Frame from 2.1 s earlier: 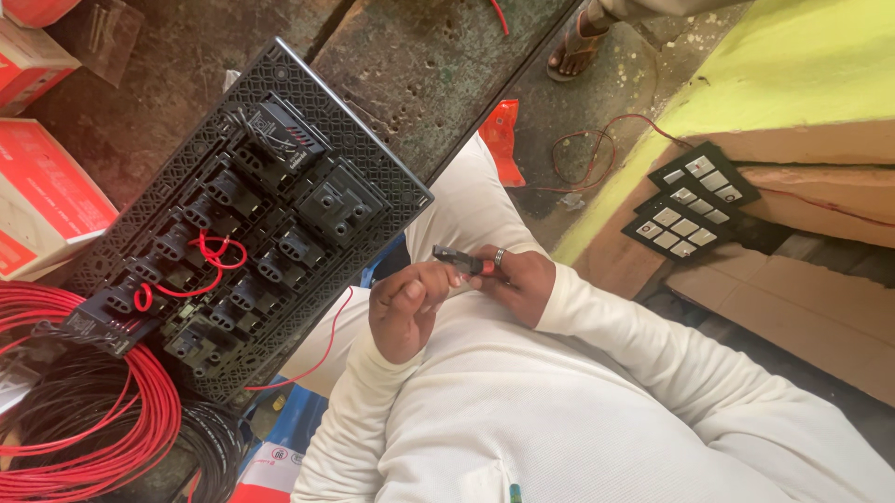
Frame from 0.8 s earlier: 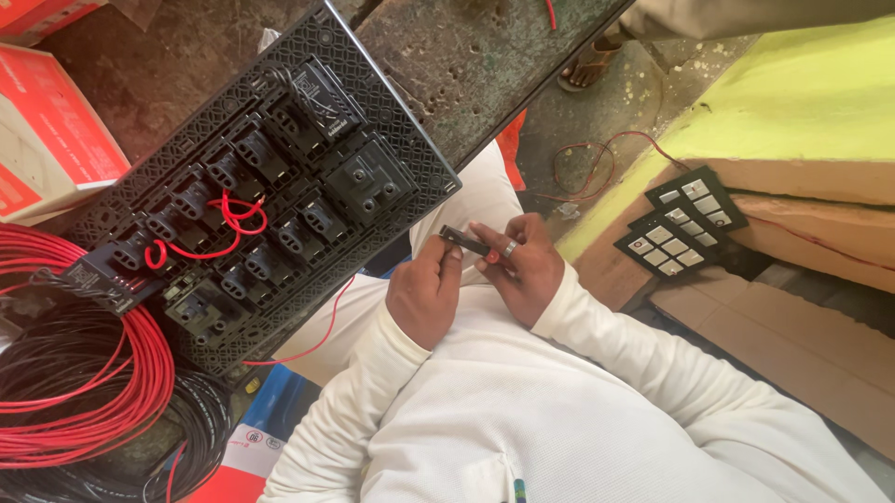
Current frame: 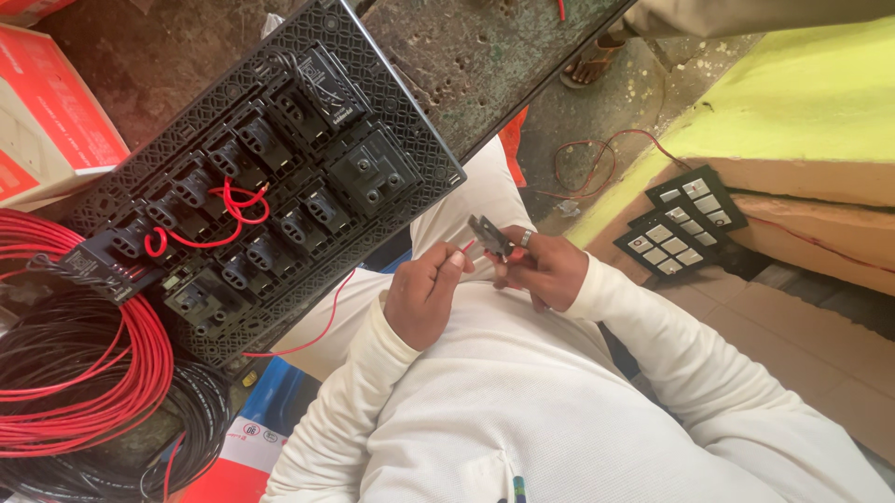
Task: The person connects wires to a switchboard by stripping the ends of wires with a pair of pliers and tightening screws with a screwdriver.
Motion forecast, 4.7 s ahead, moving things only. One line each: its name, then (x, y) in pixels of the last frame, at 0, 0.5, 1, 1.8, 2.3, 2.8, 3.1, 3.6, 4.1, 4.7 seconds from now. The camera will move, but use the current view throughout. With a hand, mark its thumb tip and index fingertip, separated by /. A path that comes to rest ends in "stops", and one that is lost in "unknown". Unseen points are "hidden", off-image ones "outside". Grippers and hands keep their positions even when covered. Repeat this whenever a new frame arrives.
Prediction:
red-handled pliers: (501, 247) (519, 254) (517, 257) (517, 263) (521, 264) (523, 270) (524, 270) (513, 281) (513, 237) (507, 243)
short red wire piece: (468, 246) (471, 265) (469, 275) (470, 278) (471, 278) (475, 284) (477, 284) (471, 247) (484, 243) hidden
left hand: (455, 256)/(465, 271) (456, 275)/(463, 299) (454, 279)/(460, 302) (459, 282)/(461, 303) (463, 283)/(461, 299) (471, 289)/(469, 303) (473, 288)/(469, 302) (464, 256)/(465, 262) (476, 242)/(476, 233) (487, 248)/(474, 250)
right hand: (507, 272)/(492, 245) (528, 265)/(507, 239) (534, 265)/(512, 241) (536, 267)/(517, 245) (528, 279)/(532, 249) (536, 282)/(531, 254) (535, 284)/(531, 256) (522, 302)/(501, 264) (503, 262)/(490, 230) (494, 263)/(483, 241)

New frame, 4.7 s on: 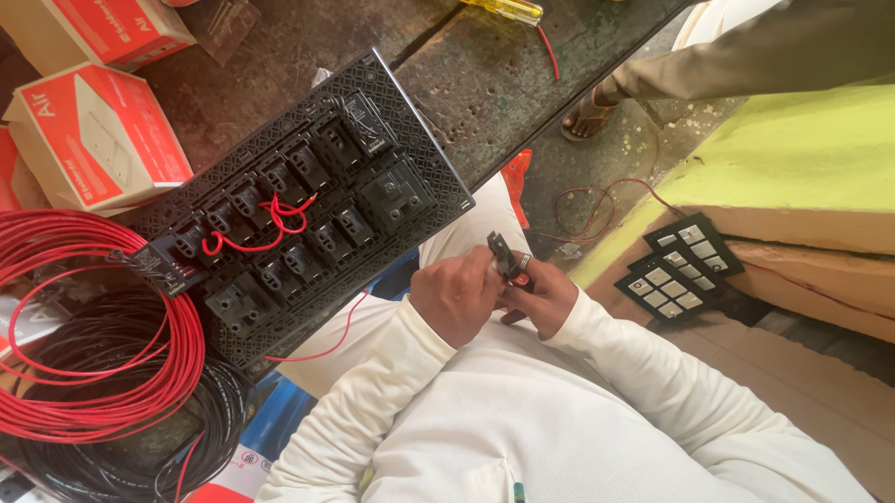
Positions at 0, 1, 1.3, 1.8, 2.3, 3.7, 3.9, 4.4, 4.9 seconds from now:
left hand: (494, 270)/(482, 271) (483, 264)/(495, 270) (483, 269)/(495, 287) (502, 291)/(501, 316) (491, 267)/(479, 278) (491, 297)/(493, 316) (489, 291)/(491, 313) (471, 269)/(470, 295) (479, 270)/(478, 296)
right hand: (500, 286)/(490, 268) (499, 282)/(490, 248) (499, 282)/(481, 251) (505, 288)/(489, 256) (505, 286)/(501, 262) (497, 266)/(492, 258) (490, 289)/(478, 271) (512, 305)/(496, 273) (491, 290)/(476, 253)

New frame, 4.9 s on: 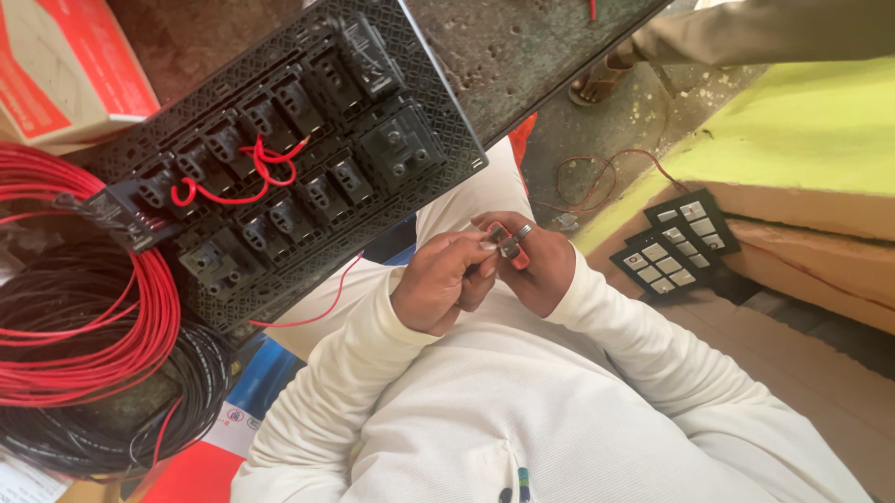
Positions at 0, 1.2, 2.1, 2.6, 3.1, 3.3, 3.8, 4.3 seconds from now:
red-handled pliers: (509, 249) (510, 242) (524, 212) (518, 198) (661, 182) (613, 199) (552, 253) (696, 25)
short red wire piece: (492, 243) hidden hidden hidden (464, 204) (462, 204) (448, 213) hidden
left hand: (486, 242)/(483, 270) (493, 240)/(502, 261) (515, 220)/(499, 226) (506, 218)/(515, 221) (458, 216)/(463, 242) (447, 205)/(439, 234) (432, 206)/(434, 238) (466, 268)/(470, 278)
right hand: (496, 264)/(481, 223) (498, 259)/(495, 244) (518, 225)/(526, 211) (510, 212)/(516, 206) (649, 166)/(648, 176) (608, 185)/(606, 183) (535, 255)/(529, 247) (657, 64)/(662, 7)

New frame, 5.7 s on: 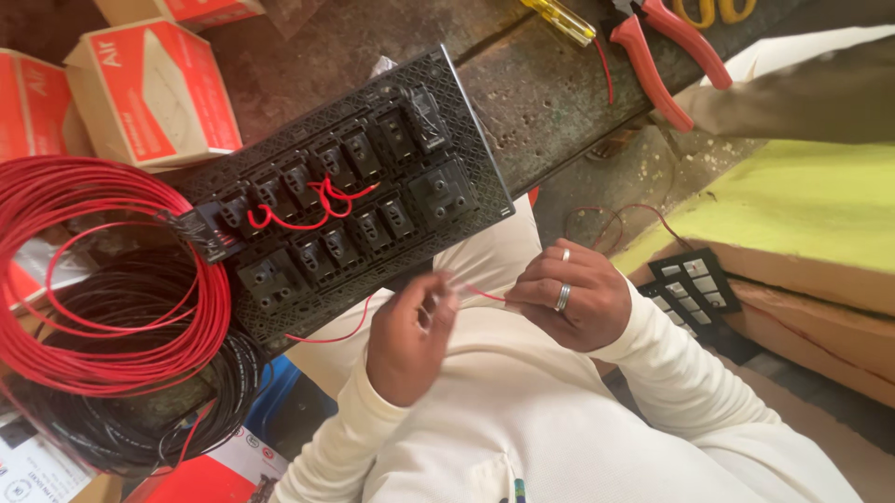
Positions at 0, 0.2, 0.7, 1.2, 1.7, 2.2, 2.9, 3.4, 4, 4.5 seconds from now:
short red wire piece: (484, 295) (476, 312) (476, 323) (463, 318) (470, 329) (466, 315) (466, 321) (472, 323) (436, 292) (451, 201)
left hand: (460, 298)/(457, 285) (474, 319)/(463, 300) (469, 335)/(458, 328) (457, 323)/(460, 327) (459, 328)/(470, 338) (454, 321)/(458, 322) (457, 332)/(451, 326) (456, 333)/(458, 326) (416, 295)/(447, 309) (378, 228)/(356, 206)
right hand: (511, 306)/(512, 297) (496, 317)/(491, 311) (487, 314)/(485, 315) (480, 317)/(475, 312) (488, 324)/(478, 322) (488, 326)/(472, 301) (484, 321)/(480, 315) (488, 318)/(489, 314) (450, 294)/(438, 286) (475, 213)/(463, 195)

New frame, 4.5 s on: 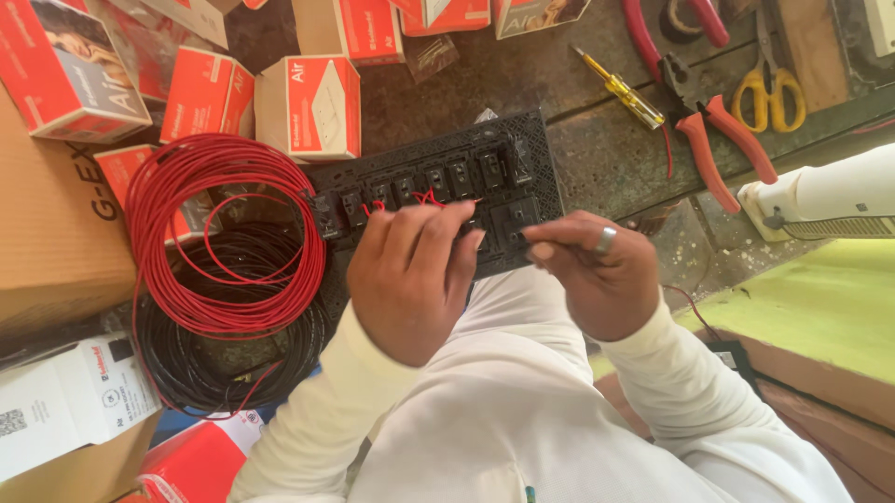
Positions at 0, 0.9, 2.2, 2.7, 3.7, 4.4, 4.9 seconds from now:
short red wire piece: (522, 238) (426, 231) (437, 245) (445, 247) (430, 246) (423, 255) (414, 254)
looped red jumper wire: (420, 201) (425, 210) (433, 215) (433, 219) (437, 217) (438, 217) (430, 221)
left hand: (471, 237)/(463, 214) (424, 243)/(417, 224) (420, 255)/(436, 238) (429, 252)/(443, 240) (408, 259)/(421, 234) (409, 255)/(413, 240) (406, 261)/(406, 249)
right hand: (539, 252)/(533, 235) (446, 238)/(439, 224) (454, 253)/(442, 237) (467, 241)/(457, 219) (446, 256)/(436, 242) (437, 271)/(429, 248) (426, 263)/(425, 250)

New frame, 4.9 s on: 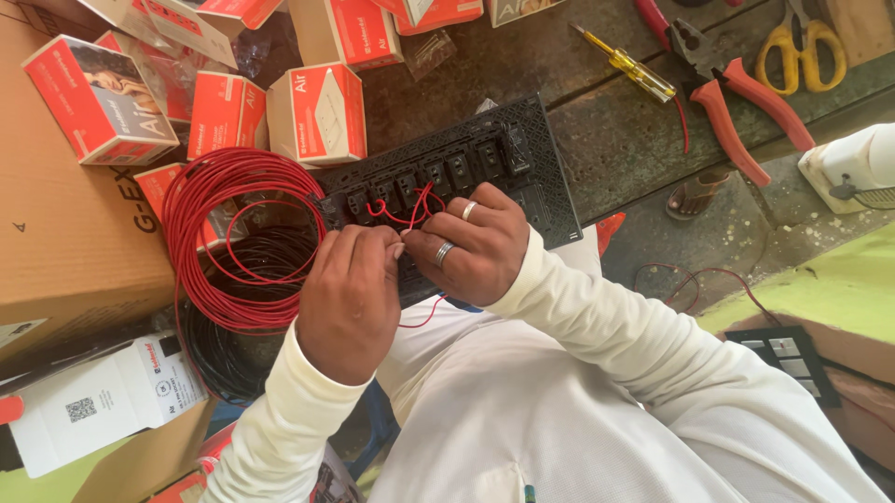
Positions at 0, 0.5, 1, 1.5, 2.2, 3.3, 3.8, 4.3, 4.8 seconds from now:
short red wire piece: (403, 245) (398, 244) (396, 243) (399, 239) (407, 238) (422, 246) (428, 243) (427, 241) (415, 233)
left hand: (395, 252)/(392, 240) (390, 248)/(382, 250) (367, 252)/(368, 226) (378, 261)/(388, 240) (378, 265)/(395, 238) (415, 258)/(408, 257) (401, 259)/(415, 236) (405, 242)/(408, 228) (407, 245)/(403, 238)
right hand: (418, 253)/(413, 240) (417, 249)/(406, 242) (413, 238)/(405, 238) (415, 241)/(405, 236) (417, 238)/(414, 239) (430, 246)/(428, 248) (443, 239)/(436, 240) (440, 248)/(447, 246) (434, 253)/(431, 237)

